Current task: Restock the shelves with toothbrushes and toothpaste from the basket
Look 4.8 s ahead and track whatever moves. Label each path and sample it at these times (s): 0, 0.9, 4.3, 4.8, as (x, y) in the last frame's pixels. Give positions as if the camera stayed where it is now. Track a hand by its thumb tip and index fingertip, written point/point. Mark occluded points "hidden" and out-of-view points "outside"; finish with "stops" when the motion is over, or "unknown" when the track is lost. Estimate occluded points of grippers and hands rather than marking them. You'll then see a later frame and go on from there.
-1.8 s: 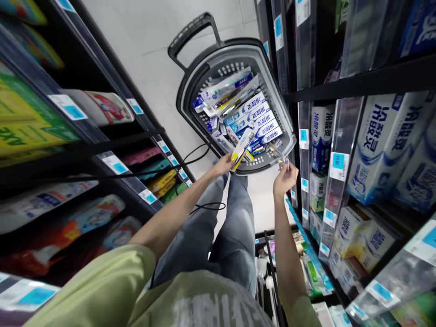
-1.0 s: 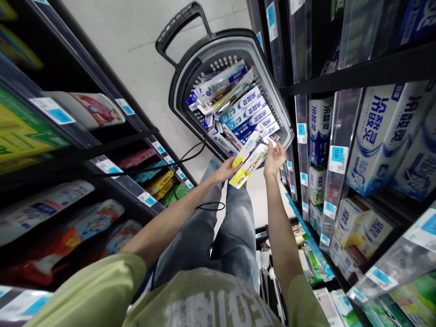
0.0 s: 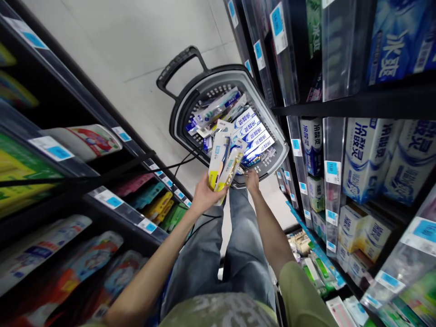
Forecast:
right hand: (245, 176)/(242, 176) outside unknown

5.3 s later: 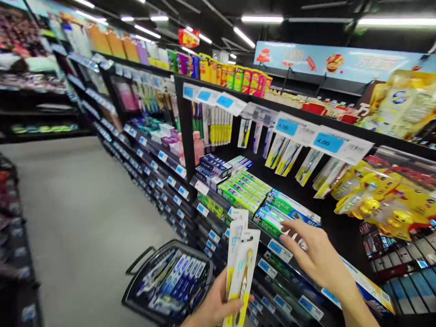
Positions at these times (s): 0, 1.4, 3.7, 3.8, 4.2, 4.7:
yellow-white pack with gold toothbrush: (243, 277) (309, 196) (308, 184) (304, 180) (304, 181) (310, 176)
right hand: (286, 231)/(282, 223) (320, 180)/(347, 161) (319, 166)/(338, 162) (310, 161)/(326, 157) (306, 159)/(322, 156) (311, 155)/(321, 147)

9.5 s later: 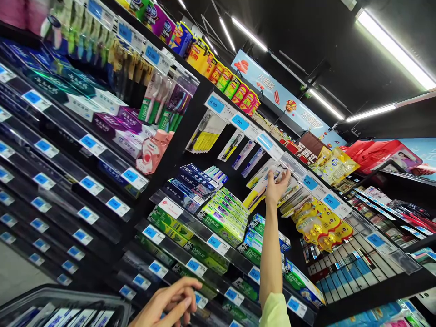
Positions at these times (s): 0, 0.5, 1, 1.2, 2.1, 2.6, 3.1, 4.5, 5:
yellow-white pack with dark blue toothbrush: (261, 188) (269, 183) (261, 175) (262, 174) hidden hidden hidden hidden hidden
right hand: (272, 170)/(283, 166) (272, 163)/(277, 159) (260, 173)/(273, 167) (254, 174)/(266, 168) (67, 319)/(54, 320) outside outside outside outside

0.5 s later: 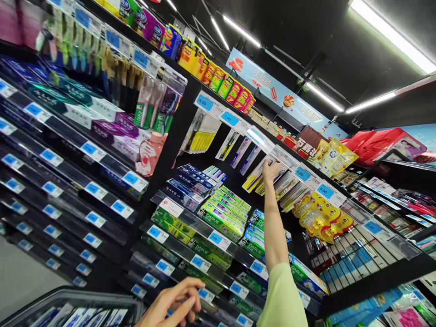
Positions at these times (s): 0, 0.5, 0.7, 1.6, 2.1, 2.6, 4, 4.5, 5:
yellow-white pack with dark blue toothbrush: (266, 178) (257, 171) (258, 170) hidden hidden hidden hidden hidden hidden
right hand: (268, 158)/(273, 153) (256, 168)/(269, 162) (250, 170)/(262, 163) (81, 315)/(70, 316) outside outside outside outside outside

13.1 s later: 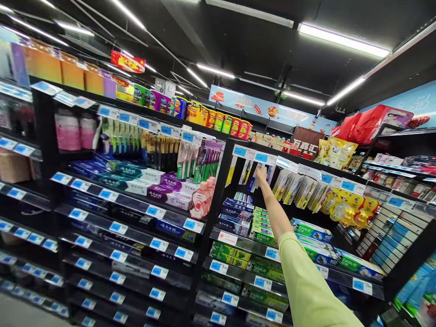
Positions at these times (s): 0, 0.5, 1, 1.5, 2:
yellow-white pack with teal toothbrush: hidden hidden outside (238, 305) (280, 287)
right hand: (258, 168)/(260, 167) (258, 167)/(262, 164) (250, 216)/(249, 215) (248, 255)/(237, 244) (288, 244)/(279, 246)

